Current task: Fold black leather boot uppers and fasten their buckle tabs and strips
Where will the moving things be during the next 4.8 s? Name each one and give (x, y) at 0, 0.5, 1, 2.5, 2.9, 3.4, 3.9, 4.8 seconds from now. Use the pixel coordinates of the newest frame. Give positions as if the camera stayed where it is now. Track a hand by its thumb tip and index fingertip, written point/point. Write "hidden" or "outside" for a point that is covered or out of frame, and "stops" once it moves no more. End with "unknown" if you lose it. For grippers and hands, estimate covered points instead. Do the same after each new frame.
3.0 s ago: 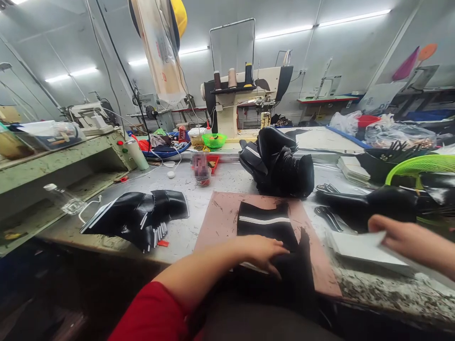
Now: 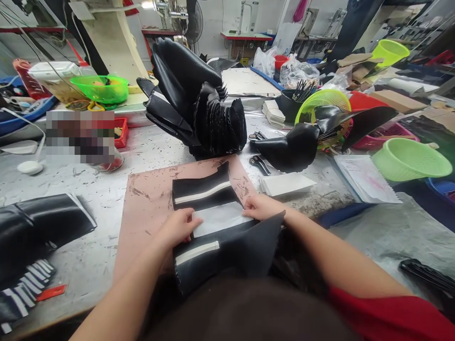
black leather boot upper: (222, 234) (222, 234) (222, 234) (222, 234) (204, 237) hidden (66, 39) (207, 110)
white reinforcement strip: (218, 219) (216, 221) (202, 239) (189, 267) (189, 267) hidden outside (182, 92)
left hand: (202, 220)/(192, 225) (200, 235)/(217, 227) (195, 235)/(200, 224) (184, 246)/(181, 229) (134, 243)/(142, 234) (127, 241)/(133, 236) (135, 240)/(140, 237) (185, 200)/(184, 179)
right hand: (243, 215)/(250, 214) (241, 232)/(224, 224) (225, 221)/(215, 219) (299, 251)/(301, 249) (212, 208)/(205, 205) outside unknown

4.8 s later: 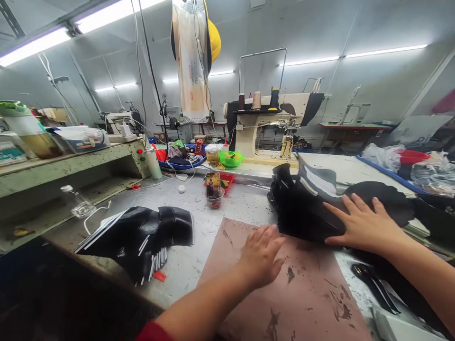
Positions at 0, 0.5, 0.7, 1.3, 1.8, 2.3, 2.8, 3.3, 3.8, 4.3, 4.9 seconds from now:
black leather boot upper: (334, 201) (348, 204) (330, 202) stops
black leather panel with buckle: (148, 227) (148, 227) (148, 227) (150, 231) (160, 230) outside outside outside outside stops
left hand: (280, 260)/(284, 240) (298, 228)/(306, 212) (290, 249)/(297, 229) (189, 237)/(180, 222) (184, 239)/(188, 227) outside (274, 336)/(279, 324) (267, 314)/(259, 308) (268, 317)/(259, 314) stops
right hand: (323, 235)/(326, 204) (343, 238)/(346, 205) (343, 235)/(338, 205) unknown

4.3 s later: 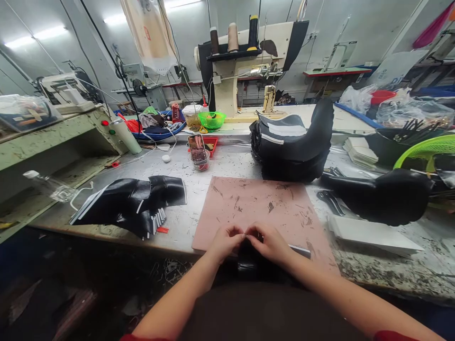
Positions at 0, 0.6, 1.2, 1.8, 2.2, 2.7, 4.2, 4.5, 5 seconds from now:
black leather panel with buckle: (252, 258) (252, 259) (254, 260) (252, 263) (251, 260) (273, 252) (277, 254) (277, 258) (273, 262)
thin white tape backing strip: (299, 249) (301, 248) (302, 248) (288, 243) (279, 240) (330, 255) hidden hidden hidden
left hand: (249, 235)/(243, 236) (248, 236)/(243, 236) (249, 237)/(245, 237) (251, 238)/(246, 239) (248, 233)/(243, 234) (243, 229)/(239, 229) (277, 227)/(272, 231) (275, 231)/(272, 232) (269, 231)/(271, 233)
right hand: (249, 235)/(247, 237) (250, 235)/(248, 237) (249, 233)/(247, 238) (249, 236)/(249, 239) (260, 245)/(258, 250) (350, 277)/(353, 287) (276, 225)/(274, 226) (273, 226)/(272, 229) (272, 228)/(268, 234)

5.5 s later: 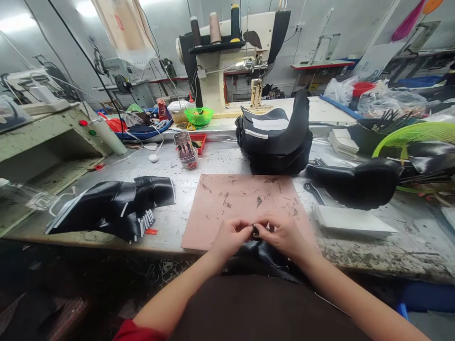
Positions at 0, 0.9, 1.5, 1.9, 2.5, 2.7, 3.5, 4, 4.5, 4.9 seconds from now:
black leather panel with buckle: (256, 256) (264, 248) (265, 250) (265, 251) (265, 250) (270, 247) (269, 245) (271, 241) stops
right hand: (257, 225)/(253, 230) (303, 253)/(309, 268) (289, 250)/(293, 261) (288, 249)/(292, 260) (290, 247)/(293, 254) (288, 242)/(295, 238) (289, 232)/(294, 230) (291, 228)/(298, 229) (294, 227)/(294, 230) (292, 238)/(277, 230)

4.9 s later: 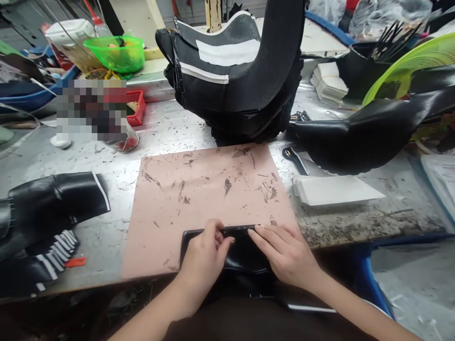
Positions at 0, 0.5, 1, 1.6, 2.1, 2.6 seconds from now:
black leather panel with buckle: (242, 254) (240, 254) (240, 255) (238, 256) (234, 264) (236, 256)
left hand: (229, 237)/(225, 232) (227, 239)/(230, 244) (226, 242)/(229, 240) (213, 250)/(228, 238) (215, 258)/(226, 244) (207, 249)/(214, 241)
right hand: (268, 243)/(248, 234) (265, 244)/(243, 231) (266, 243)/(243, 231) (267, 242)/(242, 230) (267, 245)/(240, 237) (321, 198)/(305, 191)

